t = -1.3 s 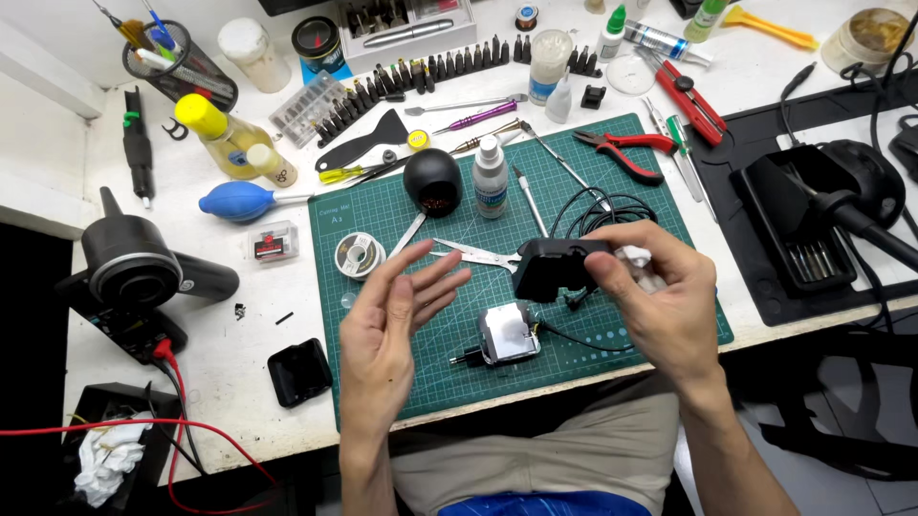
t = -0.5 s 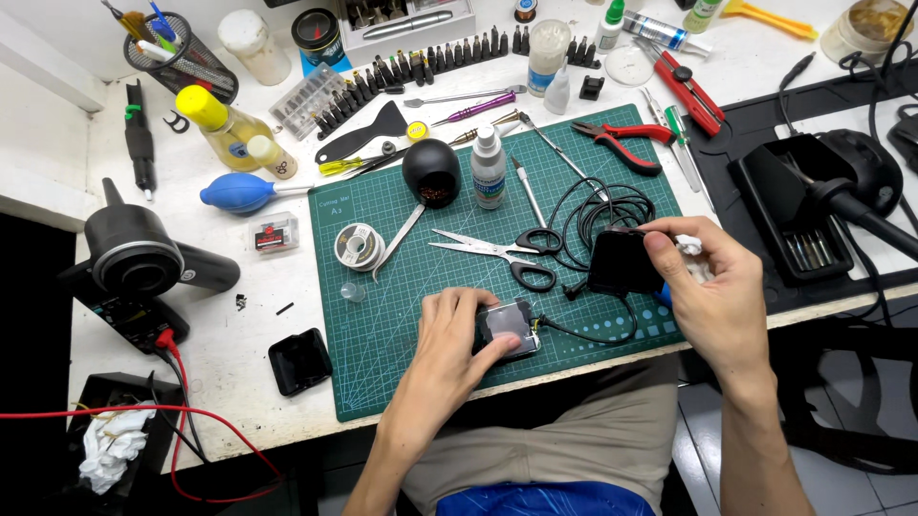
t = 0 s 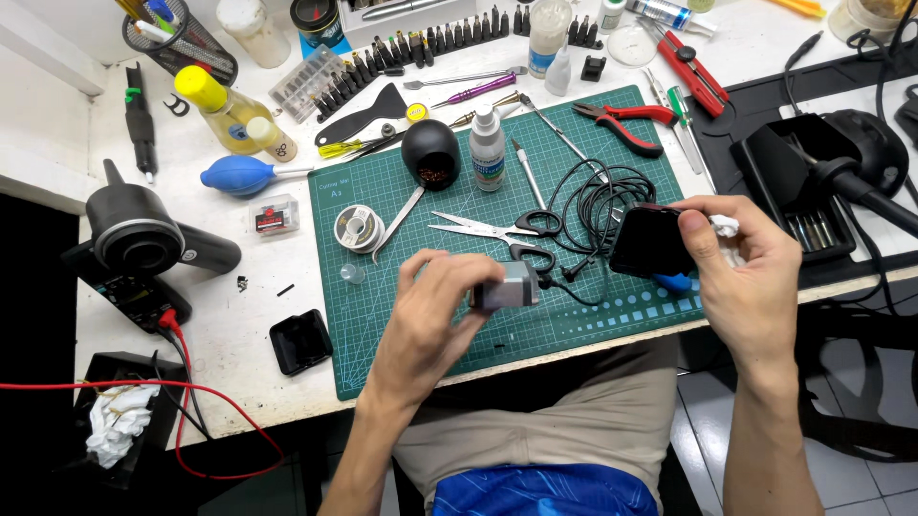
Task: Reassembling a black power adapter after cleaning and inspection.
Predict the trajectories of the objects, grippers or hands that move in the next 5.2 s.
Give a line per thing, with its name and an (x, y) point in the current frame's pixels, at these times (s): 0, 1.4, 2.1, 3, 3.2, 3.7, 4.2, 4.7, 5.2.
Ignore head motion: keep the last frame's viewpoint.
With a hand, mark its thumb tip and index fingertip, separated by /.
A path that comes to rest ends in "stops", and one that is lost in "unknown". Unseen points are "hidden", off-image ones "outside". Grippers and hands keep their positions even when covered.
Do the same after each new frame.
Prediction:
black adapter casing half: (650, 241) (553, 199) (553, 199) (553, 199) (553, 199) (553, 199) (558, 186) (570, 266) (575, 282)
adapter circuit board with plug and cable: (506, 287) (465, 268) stops
crumpled white tissue: (724, 231) (556, 328) (477, 331) (350, 364) (369, 340) (562, 220) (579, 165) (614, 237) (620, 264)
left hand: (485, 294)/(498, 275) (489, 372)/(489, 349) (442, 345)/(439, 346) (157, 428)/(162, 421) (70, 424)/(45, 430) unknown
right hand: (683, 212)/(674, 211) (534, 327)/(529, 289) (455, 339)/(459, 332) (317, 345)/(292, 321) (394, 268)/(318, 289) (539, 225)/(507, 201) (550, 224)/(559, 162) (578, 310)/(551, 217) (561, 320)/(565, 224)

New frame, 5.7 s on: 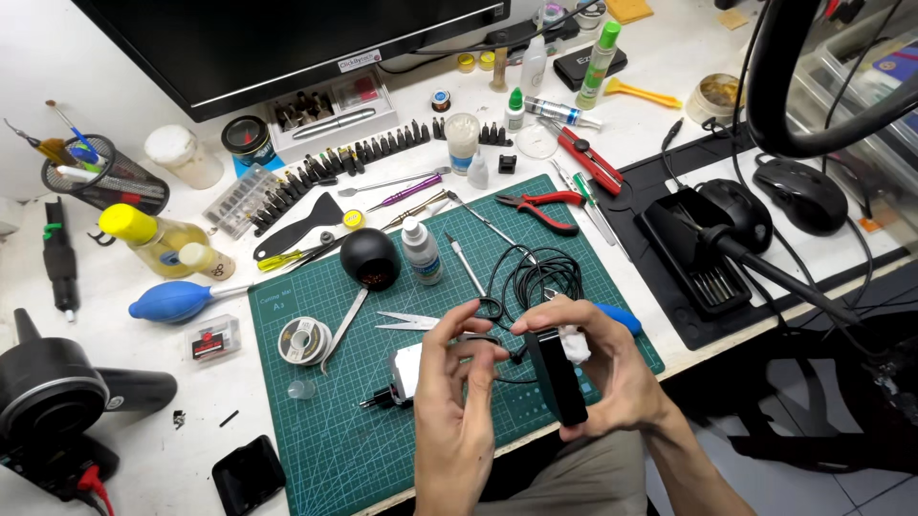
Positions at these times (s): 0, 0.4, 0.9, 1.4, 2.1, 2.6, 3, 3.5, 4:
black adapter casing half: (555, 376) (528, 369) (509, 350) (500, 366) (471, 378) (407, 388) (403, 402) outside outside
crumpled white tissue: (575, 345) (542, 325) (557, 339) (489, 356) (581, 314) (564, 403) (548, 405) outside hidden
left hand: (485, 350)/(479, 308) (487, 339)/(507, 296) (479, 312)/(510, 319) (473, 326)/(507, 335) (435, 334)/(491, 327) (357, 356)/(412, 345) (352, 370)/(406, 360) outside outside
right hand: (562, 436)/(532, 328) (522, 410)/(501, 328) (544, 364)/(543, 311) (495, 358)/(498, 337) (590, 284)/(575, 280) (529, 411)/(522, 391) (523, 417)/(532, 406) outside outside

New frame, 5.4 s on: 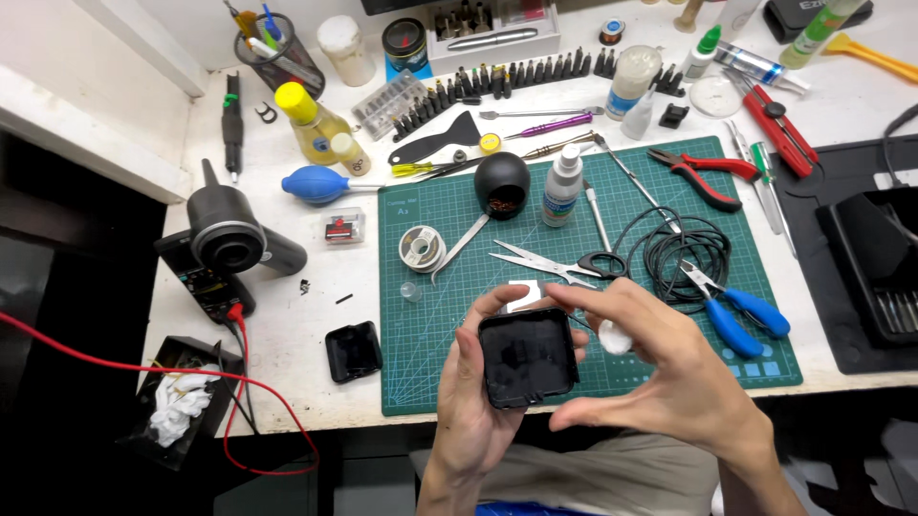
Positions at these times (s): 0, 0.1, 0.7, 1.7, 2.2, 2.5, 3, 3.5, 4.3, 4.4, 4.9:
black adapter casing half: (526, 357) (540, 353) (553, 357) (449, 367) (448, 354) (424, 343) (436, 341) (496, 331) (544, 324) (549, 321) (550, 315)
adapter circuit board with plug and cable: (524, 294) (524, 294) (524, 294) (524, 294) (524, 294) (520, 307) (528, 308) (590, 296) (600, 296) (600, 295) (611, 289)
crumpled white tissue: (614, 337) (619, 335) (630, 331) (660, 212) (635, 241) stops
left hand: (458, 333)/(524, 291) (480, 329)/(538, 290) (483, 333)/(563, 296) (477, 405)/(436, 332) (473, 396)/(420, 317) (452, 377)/(402, 317) (418, 357)/(405, 325) (455, 340)/(465, 306) (505, 329)/(534, 291) (506, 329)/(519, 299) (509, 308)/(560, 288)
right hand: (556, 429)/(555, 285) (560, 411)/(556, 291) (586, 427)/(567, 307) (654, 225)/(646, 193) (529, 363)/(516, 303) (528, 350)/(522, 275) (528, 346)/(528, 288) (575, 343)/(593, 280) (578, 335)/(615, 277) (578, 333)/(618, 279) (586, 326)/(628, 268)

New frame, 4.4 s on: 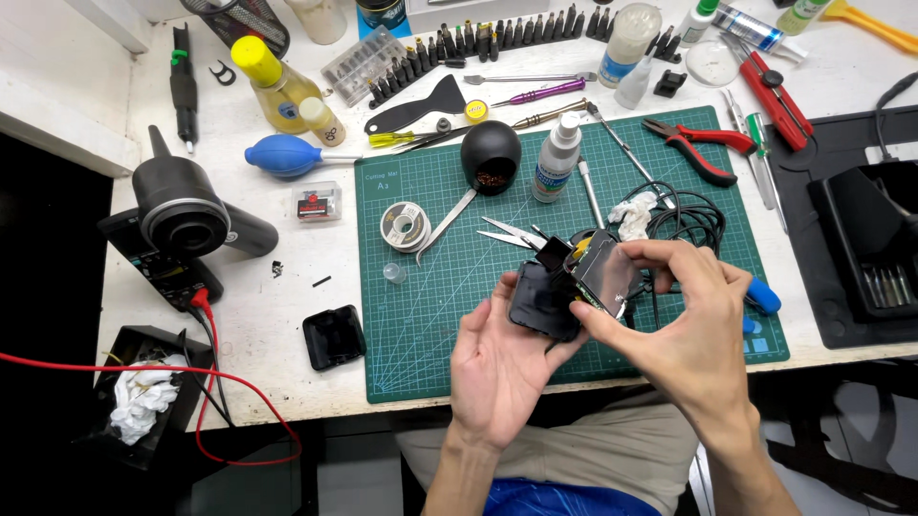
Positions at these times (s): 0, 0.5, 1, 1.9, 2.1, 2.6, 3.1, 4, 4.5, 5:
black adapter casing half: (545, 301) (544, 296) (548, 301) (541, 311) (535, 313) (522, 317) (538, 299) (411, 333) stops
black adapter casing half: (333, 337) (333, 337) (333, 337) (333, 337) (333, 337) (333, 337) (333, 337) (332, 338) (536, 320) (542, 312)
adapter circuit board with plug and cable: (597, 272) (610, 266) (596, 288) (582, 293) (579, 296) (571, 304) (654, 258) (616, 267) (655, 283) (674, 270)
left hand: (501, 311)/(513, 278) (504, 288)/(556, 266) (552, 332)/(530, 246) (560, 343)/(539, 246) (558, 343)/(541, 246) (548, 345)/(549, 256) (511, 332)/(549, 277) (350, 367)/(299, 305) (559, 350)/(501, 277) unknown
right hand: (577, 314)/(620, 256) (586, 307)/(631, 245) (576, 327)/(611, 262) (568, 336)/(593, 272) (560, 339)/(596, 274) (553, 342)/(599, 278) (643, 292)/(682, 234) (609, 300)/(641, 247) (643, 316)/(682, 262) (665, 298)/(700, 254)

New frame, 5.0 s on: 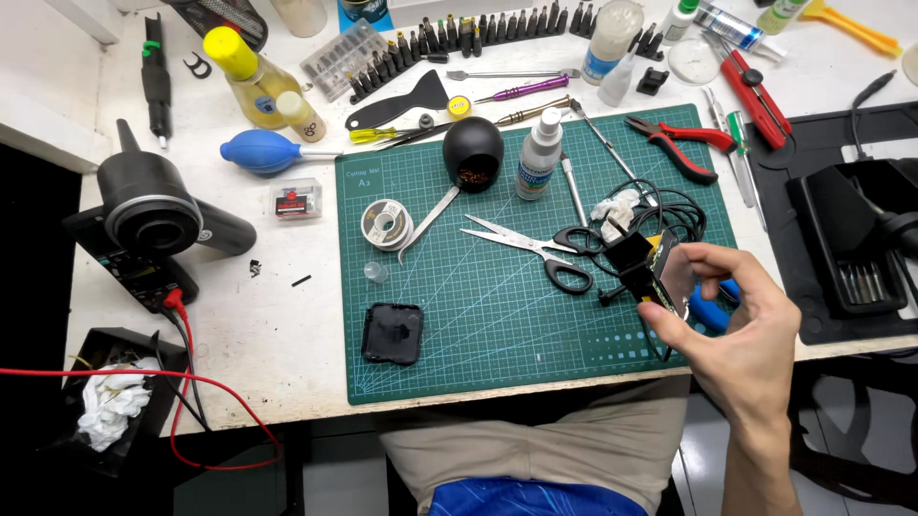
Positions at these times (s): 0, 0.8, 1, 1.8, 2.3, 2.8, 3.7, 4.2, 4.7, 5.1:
black adapter casing half: (529, 317) (547, 301) (557, 301) (561, 299) (553, 294) (553, 307) (575, 326) (546, 300) (557, 309) (552, 320)
adapter circuit board with plug and cable: (657, 272) (659, 278) (655, 280) (610, 281) (582, 288) (579, 300) (615, 306) (638, 296) (641, 276) (647, 274)
right hand: (648, 301)/(682, 256) (649, 307)/(686, 259) (646, 311)/(681, 261) (590, 320)/(636, 256) (556, 319)/(608, 261) (558, 326)/(606, 269) (604, 355)/(638, 279) (627, 332)/(669, 267) (616, 314)/(666, 248) (604, 306)/(684, 246)

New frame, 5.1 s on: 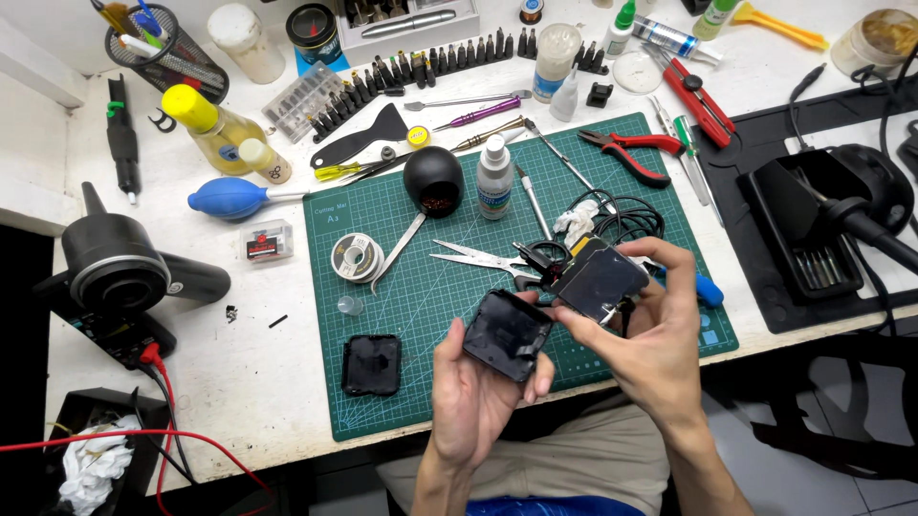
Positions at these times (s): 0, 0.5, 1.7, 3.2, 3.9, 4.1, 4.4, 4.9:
black adapter casing half: (506, 335) (497, 331) (499, 331) (499, 350) (467, 306) (495, 320) (503, 328) (504, 334)
adapter circuit board with plug and cable: (594, 281) (571, 279) (533, 327) (523, 337) (487, 316) (495, 320) (500, 328) (500, 335)
left hand: (459, 316)/(535, 293) (446, 312)/(526, 292) (481, 327)/(529, 303) (540, 351)/(522, 285) (474, 317)/(493, 301) (489, 322)/(507, 309) (498, 330)/(516, 313) (500, 336)/(520, 319)
right hand: (558, 316)/(625, 251) (612, 282)/(591, 253) (518, 373)/(563, 282) (524, 385)/(560, 302) (533, 347)/(536, 315) (541, 340)/(540, 324) (553, 336)/(547, 324) (551, 346)/(548, 335)

